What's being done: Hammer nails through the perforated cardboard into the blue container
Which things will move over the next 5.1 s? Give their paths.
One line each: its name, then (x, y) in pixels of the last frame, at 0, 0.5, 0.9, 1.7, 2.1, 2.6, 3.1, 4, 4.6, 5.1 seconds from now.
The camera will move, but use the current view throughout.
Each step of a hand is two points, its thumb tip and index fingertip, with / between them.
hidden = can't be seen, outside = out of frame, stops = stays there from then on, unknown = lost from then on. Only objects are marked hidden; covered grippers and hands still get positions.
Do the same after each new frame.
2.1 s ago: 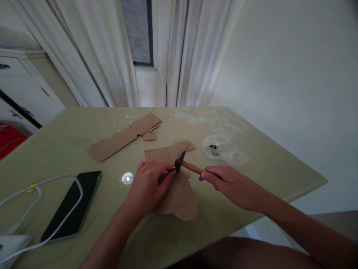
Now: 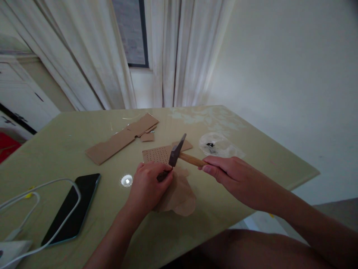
left hand: (170, 172)/(172, 173) (170, 172)/(172, 172) (171, 171)/(171, 174) (172, 170)/(172, 175) (172, 171)/(173, 175) (172, 171)/(173, 175) (172, 171)/(172, 175) (172, 173)/(173, 174) (177, 175)/(171, 170) (177, 175)/(170, 172)

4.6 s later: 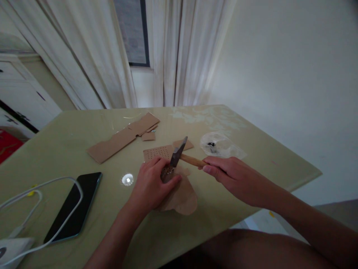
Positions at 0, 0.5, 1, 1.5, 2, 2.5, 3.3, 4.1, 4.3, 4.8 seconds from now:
wooden-handled hammer: (191, 161) (189, 165) (187, 166) (196, 142) (190, 148) (187, 149) (189, 149) (215, 170) stops
perforated cardboard sheet: (175, 185) (175, 185) (175, 185) (175, 185) (175, 185) (175, 179) (169, 164) (179, 161) (186, 159) (192, 152)
left hand: (178, 175)/(173, 169) (178, 175)/(171, 171) (178, 174)/(171, 171) (172, 169)/(174, 170) (146, 159)/(140, 153) (158, 173)/(159, 172) (152, 158)/(153, 155) (143, 159)/(153, 153) (144, 158)/(155, 151) (145, 158)/(153, 153)
right hand: (201, 166)/(207, 178) (198, 169)/(202, 180) (197, 170)/(200, 180) (203, 148)/(200, 148) (194, 153)/(191, 149) (193, 155)/(189, 151) (192, 151)/(189, 149) (178, 152)/(177, 154) (187, 148)/(181, 151) (189, 143)/(181, 148)

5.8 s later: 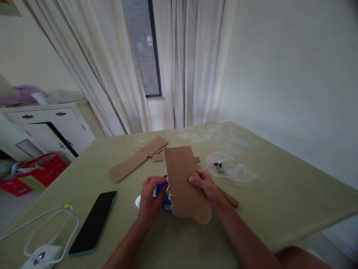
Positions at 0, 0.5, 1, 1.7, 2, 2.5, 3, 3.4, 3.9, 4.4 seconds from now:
perforated cardboard sheet: (184, 184) (180, 187) (179, 184) (179, 185) (177, 186) (178, 186) (183, 179) (182, 181) (181, 188) (180, 192)
left hand: (165, 182)/(168, 182) (163, 186)/(165, 190) (162, 186)/(164, 190) (164, 189)/(167, 187) (163, 197)/(167, 198) (162, 201)/(166, 207) (145, 179)/(146, 181) (144, 183)/(143, 187) (166, 192)/(168, 190) (165, 193)/(166, 194)
right hand: (189, 178)/(185, 171) (183, 184)/(183, 179) (181, 183)/(184, 181) (182, 182)/(184, 180) (181, 185)/(183, 182) (179, 186)/(184, 186) (187, 176)/(188, 173) (186, 176)/(187, 174) (188, 185)/(187, 179) (185, 188)/(184, 183)

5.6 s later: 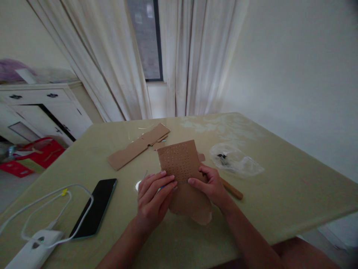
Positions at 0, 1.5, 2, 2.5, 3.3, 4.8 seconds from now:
left hand: (170, 187)/(176, 184) (141, 170)/(142, 173) (160, 171)/(162, 168) (172, 186)/(174, 191) (171, 187)/(171, 193) (169, 187)/(176, 186)
right hand: (188, 180)/(189, 178) (192, 173)/(191, 168) (192, 177)/(191, 171) (192, 181)/(190, 173) (190, 183)/(190, 177) (185, 180)/(188, 178)

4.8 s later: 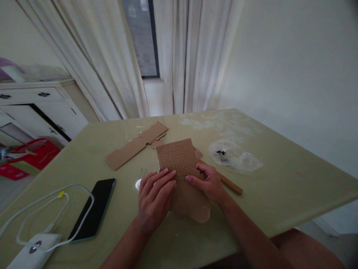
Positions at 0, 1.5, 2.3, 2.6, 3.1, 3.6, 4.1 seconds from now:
perforated cardboard sheet: (181, 178) (186, 171) (185, 178) (185, 186) (181, 183) (183, 178) (181, 181)
left hand: (169, 186)/(176, 184) (135, 170)/(135, 174) (164, 177)/(168, 172) (174, 188)/(174, 193) (170, 183)/(173, 184) (173, 186)/(174, 178) (174, 191)/(181, 189)
right hand: (185, 178)/(188, 175) (192, 169)/(192, 165) (193, 177)/(192, 170) (194, 184)/(191, 175) (189, 180)/(190, 176) (190, 177)/(188, 173) (186, 180)/(190, 180)

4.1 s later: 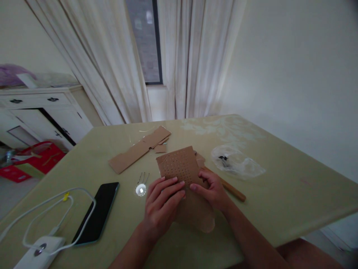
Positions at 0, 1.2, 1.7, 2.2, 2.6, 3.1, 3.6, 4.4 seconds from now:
perforated cardboard sheet: (185, 185) (187, 180) (187, 190) (185, 195) (183, 190) (182, 184) (182, 185) (187, 179)
small metal nail: hidden hidden hidden hidden hidden hidden (187, 191) (136, 173)
left hand: (177, 196)/(185, 194) (138, 174)/(138, 177) (178, 192)/(180, 197) (176, 198)/(177, 204) (174, 189)/(177, 187) (181, 193)/(186, 190) (181, 195)/(186, 195) (136, 171)/(135, 172)
right hand: (189, 184)/(193, 185) (194, 181)/(193, 171) (198, 189)/(194, 176) (193, 195)/(189, 184) (192, 187)/(191, 181) (189, 188)/(192, 183) (188, 188)/(194, 186) (196, 176)/(195, 174)

